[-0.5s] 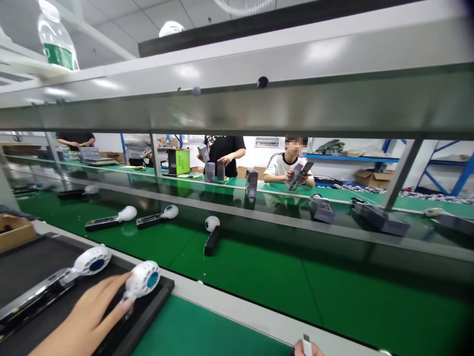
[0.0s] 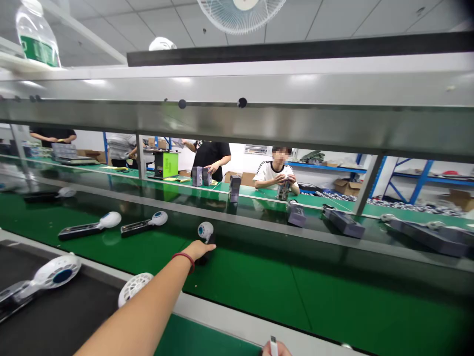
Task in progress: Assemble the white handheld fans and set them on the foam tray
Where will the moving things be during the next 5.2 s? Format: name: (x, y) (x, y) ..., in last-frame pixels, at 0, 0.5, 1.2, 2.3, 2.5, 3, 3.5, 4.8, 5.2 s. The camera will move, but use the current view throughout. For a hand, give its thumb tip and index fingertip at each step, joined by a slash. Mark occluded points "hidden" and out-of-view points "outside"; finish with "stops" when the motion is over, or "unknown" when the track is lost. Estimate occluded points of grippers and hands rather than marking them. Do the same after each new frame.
white handheld fan: (205, 243) (239, 327) outside outside outside outside outside outside outside
small white tweezers: hidden (280, 352) outside outside outside outside outside outside outside
left hand: (214, 244)/(210, 246) (239, 325)/(241, 328) outside/(238, 336) outside/(250, 348) outside/(249, 346) outside/(253, 355) outside (230, 351)/(232, 316) (227, 338)/(232, 311)

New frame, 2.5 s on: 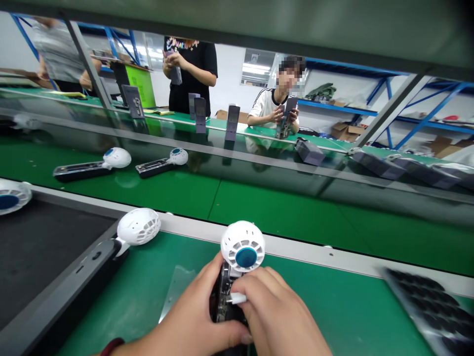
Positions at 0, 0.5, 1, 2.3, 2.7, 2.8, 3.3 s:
white handheld fan: (234, 284) (233, 282) (235, 284) (218, 270) (222, 271) (202, 233) (261, 175)
white handheld fan: (162, 163) (162, 163) (162, 163) (162, 163) (162, 163) (162, 163) (229, 170)
small white tweezers: (238, 298) (237, 300) (250, 294) (242, 281) (244, 283) (280, 261) (293, 268)
left hand: (245, 332)/(242, 254) (245, 332)/(246, 260) (249, 338)/(243, 263) (223, 262)/(225, 233) (219, 252)/(224, 229) (210, 224)/(209, 210) (235, 171)/(232, 168)
right hand: (251, 295)/(235, 301) (254, 300)/(234, 303) (249, 298)/(243, 301) (251, 288)/(242, 283) (253, 285)/(246, 283) (272, 269)/(268, 269) (282, 255)/(276, 260)

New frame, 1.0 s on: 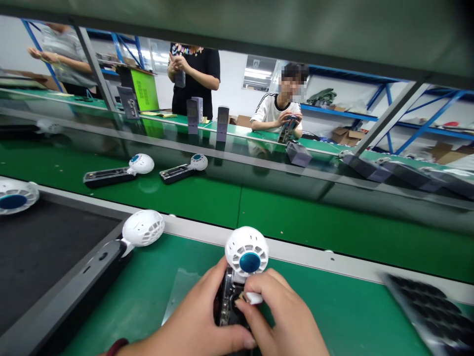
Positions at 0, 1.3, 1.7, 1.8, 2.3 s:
white handheld fan: (237, 287) (221, 272) (225, 273) (205, 235) (263, 179)
white handheld fan: (184, 169) (184, 169) (184, 169) (184, 169) (231, 174)
small white tweezers: (253, 297) (245, 284) (247, 286) (282, 265) (295, 272)
left hand: (252, 341)/(246, 266) (226, 264)/(227, 235) (223, 254)/(227, 231) (214, 226)/(212, 213) (238, 174)/(234, 171)
right hand: (251, 301)/(246, 304) (253, 291)/(245, 286) (256, 288)/(248, 286) (274, 272)/(270, 272) (284, 258)/(278, 263)

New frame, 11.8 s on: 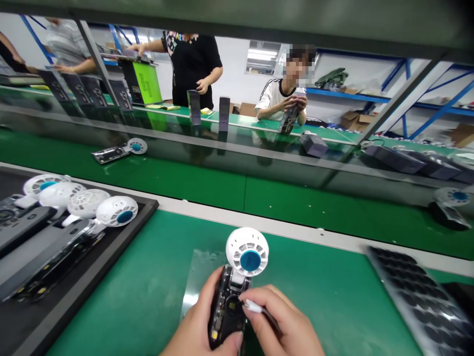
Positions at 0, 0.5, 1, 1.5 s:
small white tweezers: (253, 307) (249, 308) (244, 311) (240, 315)
right hand: (250, 306)/(239, 306) (248, 306)/(239, 304) (246, 311)/(235, 305) (249, 316)/(234, 307)

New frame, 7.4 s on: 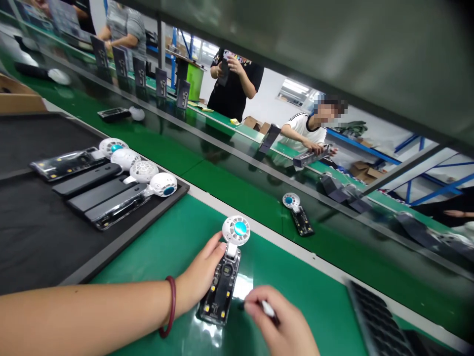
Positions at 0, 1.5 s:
small white tweezers: (267, 310) (237, 281)
right hand: (247, 291)/(244, 298) (237, 278)/(227, 269)

